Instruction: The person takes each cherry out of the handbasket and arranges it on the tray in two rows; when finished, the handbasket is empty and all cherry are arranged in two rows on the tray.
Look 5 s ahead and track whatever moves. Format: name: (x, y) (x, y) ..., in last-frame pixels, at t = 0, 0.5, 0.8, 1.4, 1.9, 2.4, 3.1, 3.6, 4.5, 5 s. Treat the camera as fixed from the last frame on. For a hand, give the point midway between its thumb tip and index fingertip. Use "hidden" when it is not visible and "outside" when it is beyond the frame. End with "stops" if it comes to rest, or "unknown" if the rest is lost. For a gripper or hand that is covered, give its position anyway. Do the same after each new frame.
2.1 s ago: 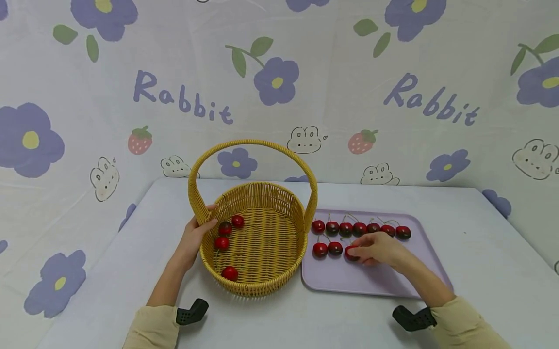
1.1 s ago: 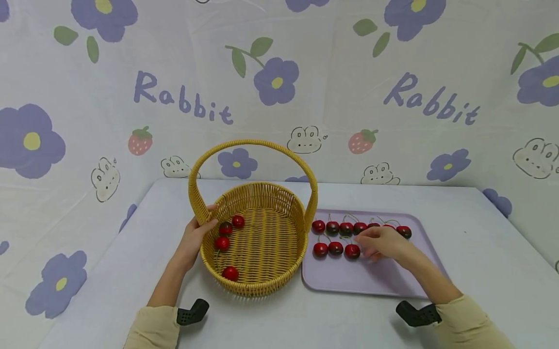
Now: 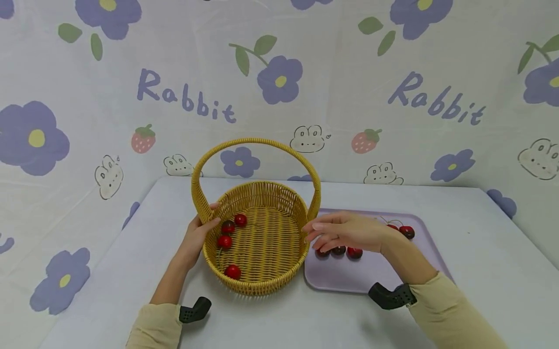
red cherry: (232, 272) (232, 272) (232, 272) (232, 272) (232, 272) (233, 274) (226, 252) (246, 240) (281, 238) (308, 244)
right hand: (311, 225) (276, 231) (263, 234) (244, 242) (239, 251) (239, 265) (231, 246) (248, 235) (282, 231) (306, 235)

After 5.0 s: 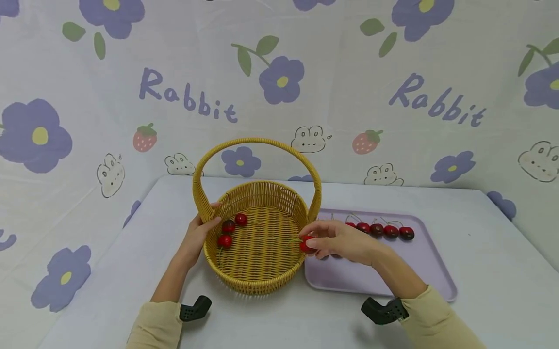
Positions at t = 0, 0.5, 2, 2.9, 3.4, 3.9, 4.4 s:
red cherry: (308, 244) (338, 246) (372, 252) stops
right hand: (307, 235) (335, 239) (365, 242) (366, 242) (365, 242) (369, 239) (372, 231)

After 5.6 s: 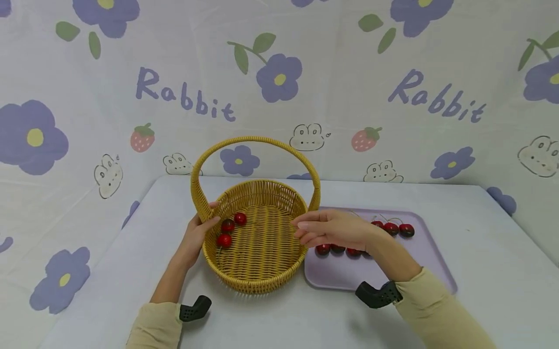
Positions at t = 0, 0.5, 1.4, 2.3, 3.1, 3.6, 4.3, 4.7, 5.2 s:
red cherry: (224, 240) (224, 240) (224, 240) (224, 240) (217, 251) (218, 252) (229, 242) (246, 235) (259, 230)
right hand: (300, 222) (271, 215) (247, 217) (236, 227) (225, 242) (223, 240) (233, 234) (248, 228) (262, 223)

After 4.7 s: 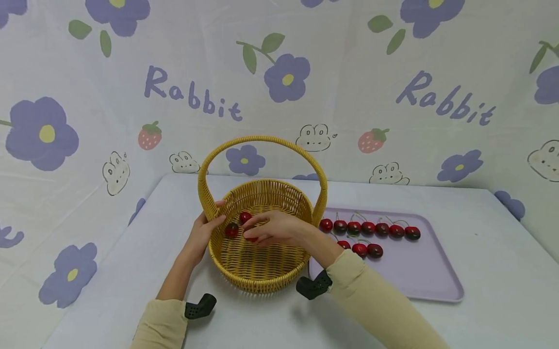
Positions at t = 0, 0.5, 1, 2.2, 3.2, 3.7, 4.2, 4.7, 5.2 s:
red cherry: (251, 235) (264, 229) (285, 231) (357, 245) (391, 247) (391, 250) stops
right hand: (253, 227) (267, 223) (285, 224) (353, 236) (387, 237) (385, 240) stops

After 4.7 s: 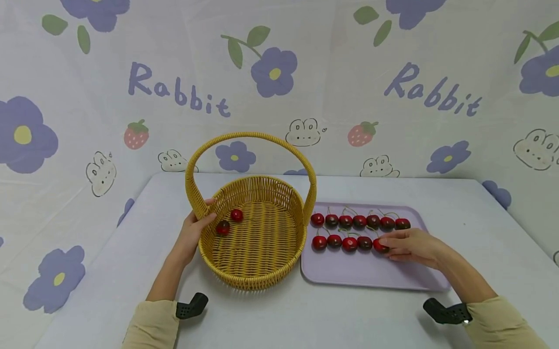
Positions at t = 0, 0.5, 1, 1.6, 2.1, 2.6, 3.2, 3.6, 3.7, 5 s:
right hand: (374, 235) (374, 236) (374, 237) (373, 236) (378, 233) (383, 221) (358, 215) (332, 215) (323, 216) (257, 196)

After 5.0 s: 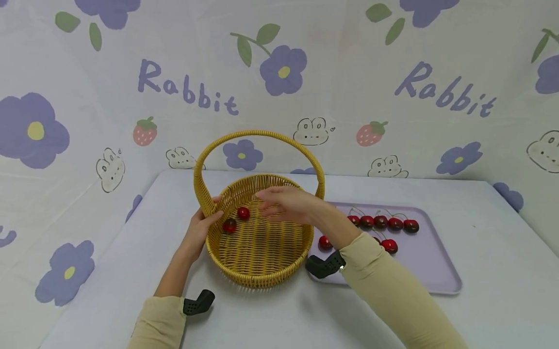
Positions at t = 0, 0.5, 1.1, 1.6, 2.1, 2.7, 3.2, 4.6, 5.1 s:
red cherry: (243, 213) (243, 213) (243, 213) (243, 213) (230, 215) (228, 214) (236, 203) (275, 227) (305, 239)
right hand: (264, 195) (257, 187) (257, 187) (252, 195) (242, 201) (231, 206) (240, 196) (276, 221) (304, 231)

